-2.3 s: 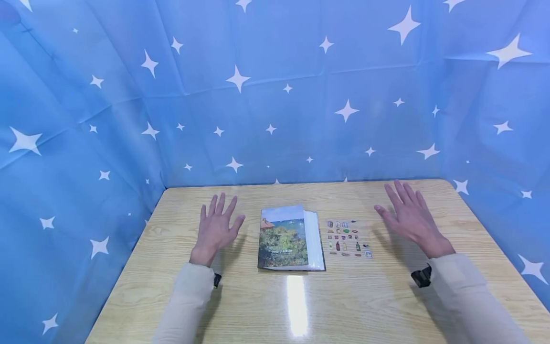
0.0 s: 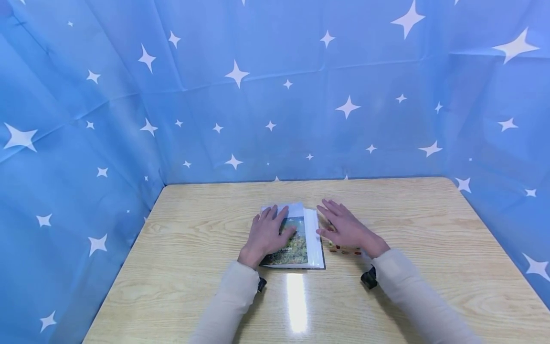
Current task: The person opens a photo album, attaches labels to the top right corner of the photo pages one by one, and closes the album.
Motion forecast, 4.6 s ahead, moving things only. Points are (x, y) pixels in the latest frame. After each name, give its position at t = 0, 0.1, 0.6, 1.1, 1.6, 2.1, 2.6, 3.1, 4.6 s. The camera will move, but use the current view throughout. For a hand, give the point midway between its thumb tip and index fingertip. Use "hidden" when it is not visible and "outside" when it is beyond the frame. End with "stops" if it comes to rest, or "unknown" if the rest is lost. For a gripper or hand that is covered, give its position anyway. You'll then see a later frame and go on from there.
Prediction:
left hand: (298, 216) (301, 216) (308, 217) (313, 218) (310, 216) (309, 214) (308, 214) (306, 212) (283, 199)
right hand: (325, 218) (322, 220) (314, 225) stops

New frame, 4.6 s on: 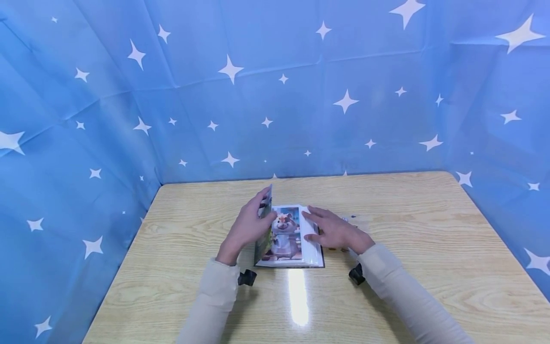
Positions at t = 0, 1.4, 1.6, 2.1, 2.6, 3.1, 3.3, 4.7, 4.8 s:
photo album: (287, 235) (283, 235) (281, 235) (275, 235) (270, 235) (268, 235) stops
left hand: (280, 198) (255, 197) (251, 197) (237, 200) (228, 203) (224, 207) (223, 208) (218, 215) (218, 216)

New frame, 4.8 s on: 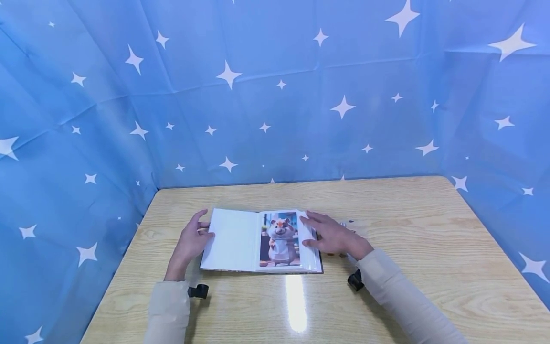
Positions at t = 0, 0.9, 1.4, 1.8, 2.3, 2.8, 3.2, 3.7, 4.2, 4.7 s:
left hand: (215, 221) (217, 226) (216, 225) (215, 225) (216, 225) (215, 225) (216, 224) (220, 220) (231, 218) (242, 216)

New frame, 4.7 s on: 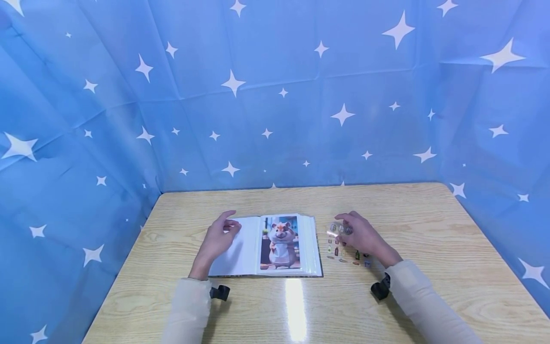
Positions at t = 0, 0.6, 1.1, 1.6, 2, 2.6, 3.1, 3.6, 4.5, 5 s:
clear sticker sheet: (345, 244) (346, 245) (345, 245) (344, 245) (343, 247) (343, 251) stops
left hand: (244, 219) (257, 218) (284, 222) (320, 227) (328, 224) stops

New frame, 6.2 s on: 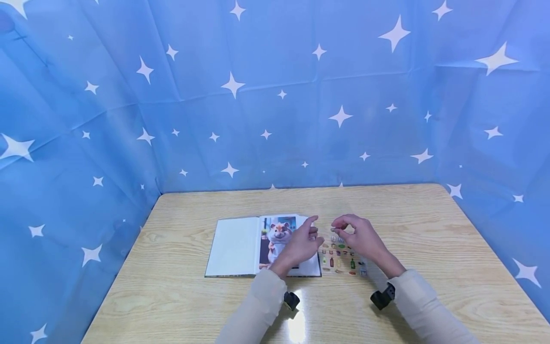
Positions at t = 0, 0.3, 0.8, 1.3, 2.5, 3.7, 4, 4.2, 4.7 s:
small label sticker: (333, 229) (331, 230) (328, 231) (324, 230) (312, 226) (292, 218) stops
left hand: (329, 226) (323, 220) (303, 217) (289, 223) (294, 246) stops
right hand: (341, 229) (338, 230) (334, 230) (331, 230) (319, 225) (299, 216) stops

